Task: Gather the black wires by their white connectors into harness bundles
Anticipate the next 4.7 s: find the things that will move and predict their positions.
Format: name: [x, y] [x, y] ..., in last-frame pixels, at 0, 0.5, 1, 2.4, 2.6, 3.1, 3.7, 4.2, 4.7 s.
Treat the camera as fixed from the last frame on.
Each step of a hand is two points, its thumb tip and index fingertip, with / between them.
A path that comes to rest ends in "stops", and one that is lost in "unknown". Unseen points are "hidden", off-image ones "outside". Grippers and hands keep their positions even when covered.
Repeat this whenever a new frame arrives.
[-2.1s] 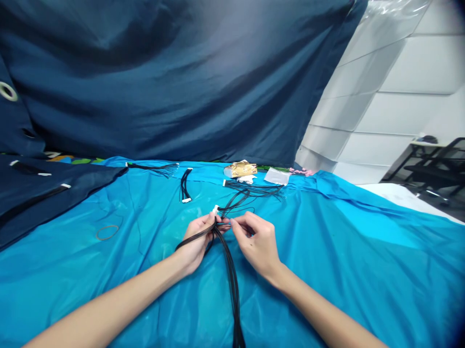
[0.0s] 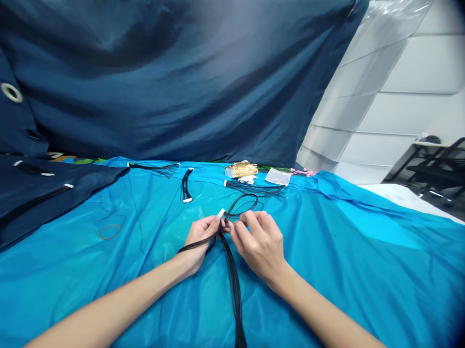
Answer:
left hand: [223, 216]/[227, 227] [226, 219]/[232, 230] [222, 217]/[228, 223] [217, 212]/[218, 214] [220, 215]/[220, 216] stops
right hand: [233, 225]/[237, 233] [234, 225]/[233, 233] [235, 223]/[231, 222] [227, 232]/[221, 233] [229, 232]/[224, 235] [232, 235]/[226, 241] [234, 240]/[223, 242] [229, 234]/[225, 237] [234, 223]/[228, 224]

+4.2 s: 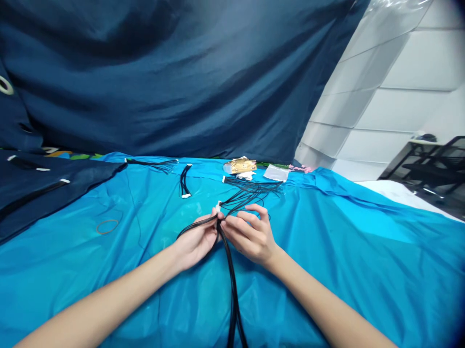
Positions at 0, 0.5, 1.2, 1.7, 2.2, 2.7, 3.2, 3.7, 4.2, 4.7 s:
black wire bundle with white connector: [219, 224] [216, 222] [216, 222] [217, 224] [217, 225] [218, 227] [222, 232] [219, 225] [207, 211] [212, 218]
left hand: [217, 214]/[220, 214] [217, 211]/[219, 213] [217, 212]/[221, 216] [218, 212]/[222, 217] [219, 213]/[223, 220] [221, 214]/[226, 221] [225, 219]/[232, 227] [221, 213]/[226, 217] [207, 201]/[209, 205] [213, 206]/[216, 210]
right hand: [227, 228]/[223, 231] [232, 218]/[226, 218] [235, 218]/[232, 218] [233, 219]/[231, 219] [235, 217]/[233, 222] [233, 218]/[233, 221] [232, 220]/[230, 224] [233, 219]/[227, 214] [243, 214]/[247, 213] [244, 210]/[239, 208]

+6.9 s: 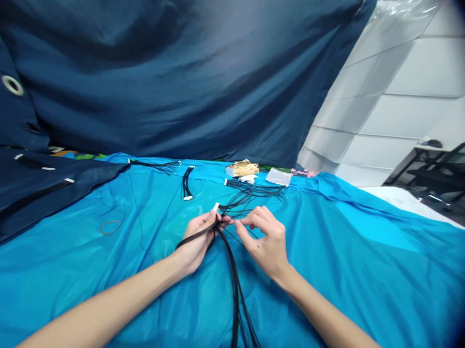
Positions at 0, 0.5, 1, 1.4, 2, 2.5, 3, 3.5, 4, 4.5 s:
black wire bundle with white connector: [217, 225] [215, 225] [221, 224] [225, 230] [224, 233] [225, 234] [226, 235] [209, 214] [210, 216] [218, 223]
left hand: [218, 211]/[225, 219] [218, 211]/[222, 221] [224, 211]/[223, 220] [228, 218]/[228, 228] [229, 221]/[231, 231] [229, 221]/[233, 230] [230, 223]/[233, 231] [209, 204]/[212, 207] [212, 205]/[216, 211] [216, 212]/[217, 212]
right hand: [239, 221]/[240, 232] [239, 221]/[240, 231] [239, 217]/[239, 225] [234, 223]/[232, 226] [236, 223]/[235, 231] [236, 224]/[237, 232] [235, 224]/[235, 232] [231, 233]/[229, 226] [248, 212]/[250, 214] [232, 239]/[222, 244]

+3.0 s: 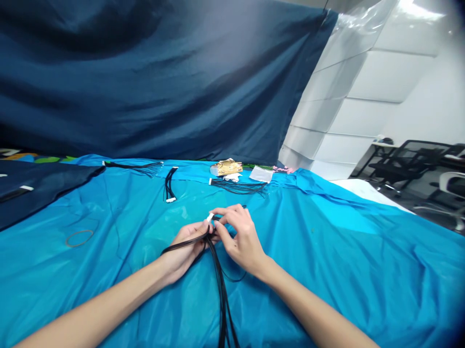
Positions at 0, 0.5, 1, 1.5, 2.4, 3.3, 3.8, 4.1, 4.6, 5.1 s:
black wire bundle with white connector: [208, 236] [191, 216] [192, 218] [200, 224] [203, 227] [199, 225] [202, 228] [202, 229] [204, 231] [209, 237]
left hand: [212, 223]/[215, 231] [191, 205]/[194, 209] [194, 206]/[197, 212] [199, 213]/[199, 213] [202, 218]/[203, 217] [201, 215]/[204, 219] [204, 217]/[207, 221] [204, 217]/[207, 221] [206, 220]/[211, 227] [211, 223]/[217, 231]
right hand: [217, 224]/[217, 232] [212, 233]/[211, 227] [230, 211]/[232, 213] [213, 239]/[204, 246] [215, 240]/[204, 243] [227, 218]/[224, 215] [221, 222]/[218, 224] [220, 224]/[218, 227] [220, 226]/[216, 227] [217, 225]/[214, 233]

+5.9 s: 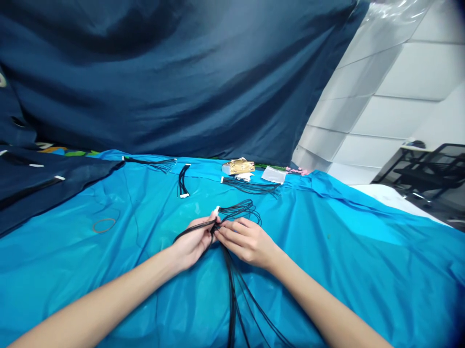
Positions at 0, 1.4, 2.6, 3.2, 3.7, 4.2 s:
black wire bundle with white connector: [214, 226] [218, 227] [222, 237] [204, 210] [204, 210] [213, 219]
left hand: [218, 215]/[219, 218] [219, 212]/[224, 222] [227, 220]/[225, 236] [205, 200]/[208, 204] [205, 200]/[207, 203] [211, 207]/[214, 211]
right hand: [223, 240]/[216, 237] [235, 220]/[235, 228] [232, 227]/[231, 230] [232, 230]/[234, 224] [237, 223]/[229, 221] [229, 238]/[221, 247]

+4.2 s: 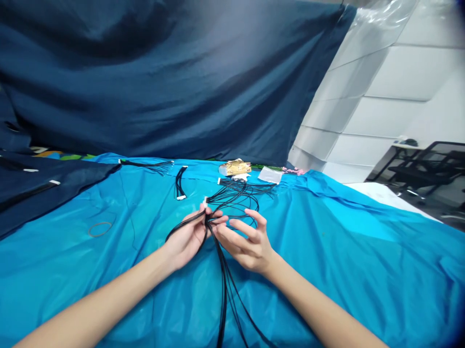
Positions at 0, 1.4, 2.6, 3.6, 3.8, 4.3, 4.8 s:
black wire bundle with white connector: [209, 220] [208, 225] [217, 236] [203, 216] [205, 218] [210, 225] [208, 225]
left hand: [207, 209]/[210, 213] [211, 213]/[215, 218] [221, 221]/[229, 231] [204, 205]/[207, 209] [207, 207]/[209, 211] [212, 214]/[215, 219] [212, 215]/[216, 218]
right hand: [225, 239]/[216, 248] [229, 223]/[226, 223] [228, 226]/[224, 230] [231, 222]/[236, 224] [230, 225]/[224, 224] [222, 241]/[214, 243] [230, 220]/[224, 218]

